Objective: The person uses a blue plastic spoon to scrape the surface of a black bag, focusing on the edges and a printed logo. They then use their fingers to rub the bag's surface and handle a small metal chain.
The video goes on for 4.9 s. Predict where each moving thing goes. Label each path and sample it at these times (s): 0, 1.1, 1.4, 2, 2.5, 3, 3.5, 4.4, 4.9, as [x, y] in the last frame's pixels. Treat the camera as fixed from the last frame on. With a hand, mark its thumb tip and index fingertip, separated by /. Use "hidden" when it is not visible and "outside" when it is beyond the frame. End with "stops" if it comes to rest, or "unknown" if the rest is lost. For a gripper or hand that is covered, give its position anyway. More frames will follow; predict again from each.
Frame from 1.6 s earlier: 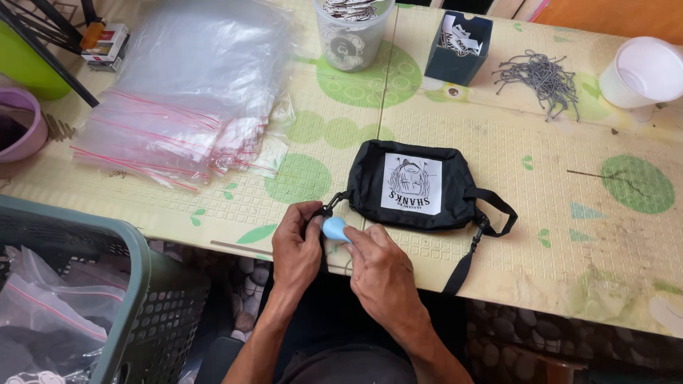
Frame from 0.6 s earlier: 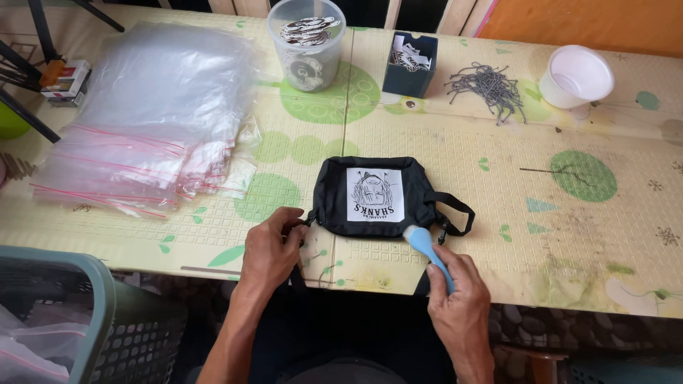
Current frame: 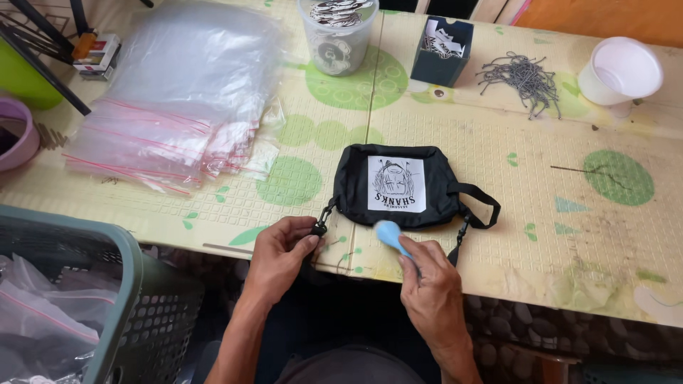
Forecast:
light blue plastic brush: [400, 244] [450, 275] [503, 255] [492, 250] [476, 201] [471, 211] [456, 194] [473, 195] [485, 199]
black bag with white logo patch: [396, 186] [409, 181] [406, 185] [403, 185] [399, 184] [396, 184] stops
left hand: [315, 236]/[316, 223] [390, 221]/[387, 198] [463, 221]/[462, 208] [449, 223]/[456, 201] [458, 227]/[451, 176] [458, 225]/[437, 180] [462, 223]/[433, 175] [420, 182]/[417, 189] [412, 174]/[413, 188]
right hand: [402, 257]/[400, 234] [450, 282]/[443, 262] [490, 262]/[504, 247] [462, 260]/[490, 242] [477, 212]/[473, 199] [475, 215]/[467, 214] [462, 200]/[454, 189] [478, 204]/[474, 191] [484, 204]/[484, 192]

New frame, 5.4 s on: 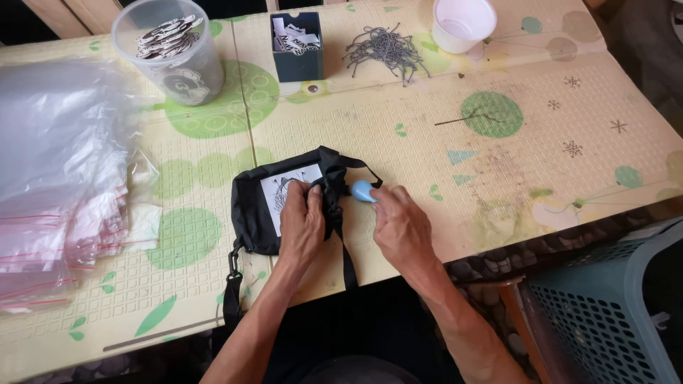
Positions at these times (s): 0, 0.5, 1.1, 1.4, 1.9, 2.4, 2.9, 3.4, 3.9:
light blue plastic brush: [374, 197] [424, 194] [395, 188] [464, 175] [421, 166] [426, 169] [472, 176] [375, 206] [377, 207]
left hand: [311, 188]/[315, 194] [362, 216]/[361, 187] [366, 216]/[368, 194] [367, 215]/[369, 197] [367, 215]/[369, 193] [363, 217]/[375, 195] [363, 216]/[372, 191] [349, 204]/[352, 182] [348, 195]/[350, 184]
right hand: [378, 204]/[371, 196] [425, 201]/[420, 191] [396, 198]/[389, 189] [463, 185]/[464, 170] [418, 174]/[418, 170] [415, 176]/[426, 153] [475, 190]/[466, 174] [381, 216]/[370, 202] [382, 214]/[370, 202]

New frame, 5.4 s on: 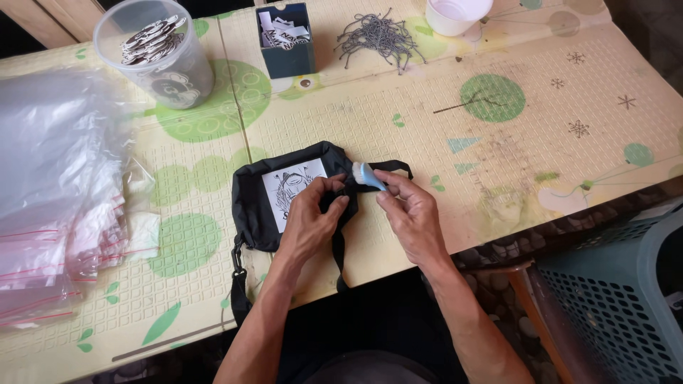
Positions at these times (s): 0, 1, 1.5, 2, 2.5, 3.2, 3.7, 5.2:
light blue plastic brush: [378, 183] [369, 193] [374, 193] [372, 191] [374, 192] [373, 192] [396, 193] [386, 211]
left hand: [344, 199]/[343, 190] [343, 211]/[332, 188] [354, 218]/[349, 223] [361, 209]/[360, 203] [343, 185]/[343, 194] [360, 198]/[357, 195] [350, 205]/[348, 199] [344, 200]/[348, 194]
right hand: [381, 194]/[376, 174] [369, 203]/[361, 178] [361, 216]/[371, 182] [367, 220]/[371, 181] [364, 218]/[373, 181] [363, 215]/[370, 180] [399, 203]/[391, 183] [390, 217]/[375, 208]

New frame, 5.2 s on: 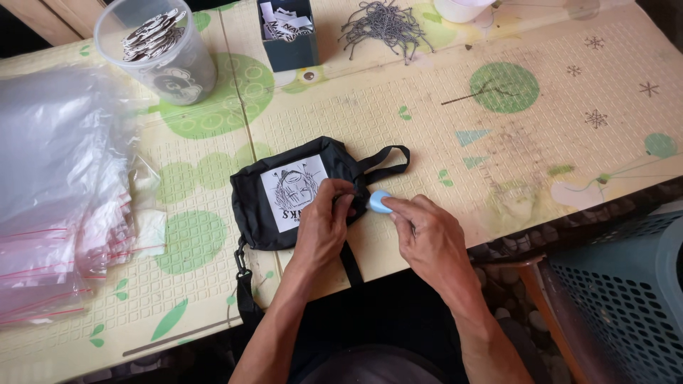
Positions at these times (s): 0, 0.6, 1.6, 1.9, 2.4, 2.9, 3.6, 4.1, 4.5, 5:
light blue plastic brush: [392, 208] [396, 201] [375, 215] [384, 210] [379, 213] [403, 201] [396, 205] [384, 207] [375, 212] [375, 221]
left hand: [348, 196]/[352, 190] [352, 192]/[350, 189] [356, 217]/[349, 203] [363, 216]/[351, 203] [358, 219]/[351, 213] [357, 220]/[352, 215] [354, 207]/[347, 198] [356, 215]/[353, 199] stops
right hand: [396, 213]/[381, 204] [395, 204]/[396, 180] [380, 227]/[362, 215] [386, 222]/[372, 207] [384, 222]/[368, 212] [405, 211]/[389, 201] [404, 215]/[390, 197] [392, 217]/[378, 202] [380, 223]/[364, 207] [381, 232]/[364, 218]

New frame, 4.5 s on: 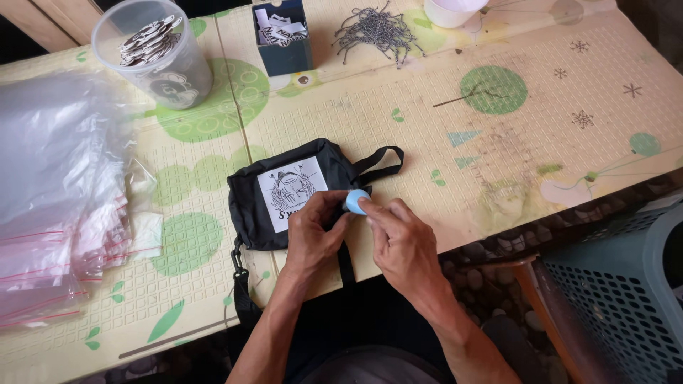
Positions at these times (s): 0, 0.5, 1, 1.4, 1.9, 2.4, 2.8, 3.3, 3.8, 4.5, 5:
light blue plastic brush: [369, 210] [370, 219] [369, 217] [368, 216] [374, 198] [388, 195] [392, 193] [392, 200] [376, 205] [380, 185] [375, 197]
left hand: [351, 215]/[347, 194] [349, 214]/[346, 193] [342, 199]/[349, 196] [339, 197]/[346, 193] [337, 194]/[345, 193] [349, 204]/[350, 199] [344, 202]/[348, 198] [340, 199]/[342, 197] [342, 200]/[344, 198] [315, 193]/[327, 180] [319, 187]/[328, 181]
right hand: [374, 221]/[359, 205] [375, 230]/[358, 216] [371, 229]/[361, 207] [369, 224]/[354, 208] [377, 206]/[366, 189] [394, 206]/[381, 186] [399, 201]/[383, 184] [399, 203]/[383, 190] [382, 213]/[367, 198] [382, 191]/[367, 175] [376, 206]/[363, 193]

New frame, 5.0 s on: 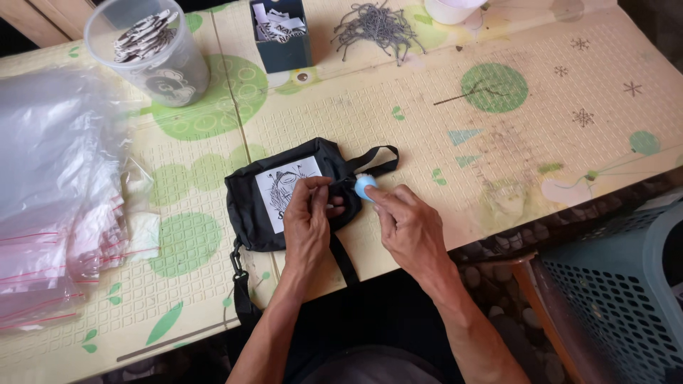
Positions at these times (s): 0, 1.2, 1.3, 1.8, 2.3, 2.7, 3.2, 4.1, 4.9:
light blue plastic brush: [377, 196] [382, 181] [397, 190] [381, 175] [376, 188] [419, 192] [461, 160] [446, 177] [446, 177]
left hand: [321, 187]/[329, 180] [362, 155]/[360, 149] [361, 147]/[359, 149] [354, 145]/[354, 156] [352, 141]/[351, 155] [357, 144]/[355, 150] [398, 247]/[391, 213] [292, 211]/[293, 216] [293, 217]/[289, 222]
right hand: [378, 206]/[364, 192] [383, 190]/[371, 178] [397, 197]/[383, 187] [387, 182]/[373, 170] [380, 194]/[366, 181] [420, 198]/[414, 179] [456, 162]/[461, 148] [294, 250]/[293, 246] [241, 256]/[256, 260]

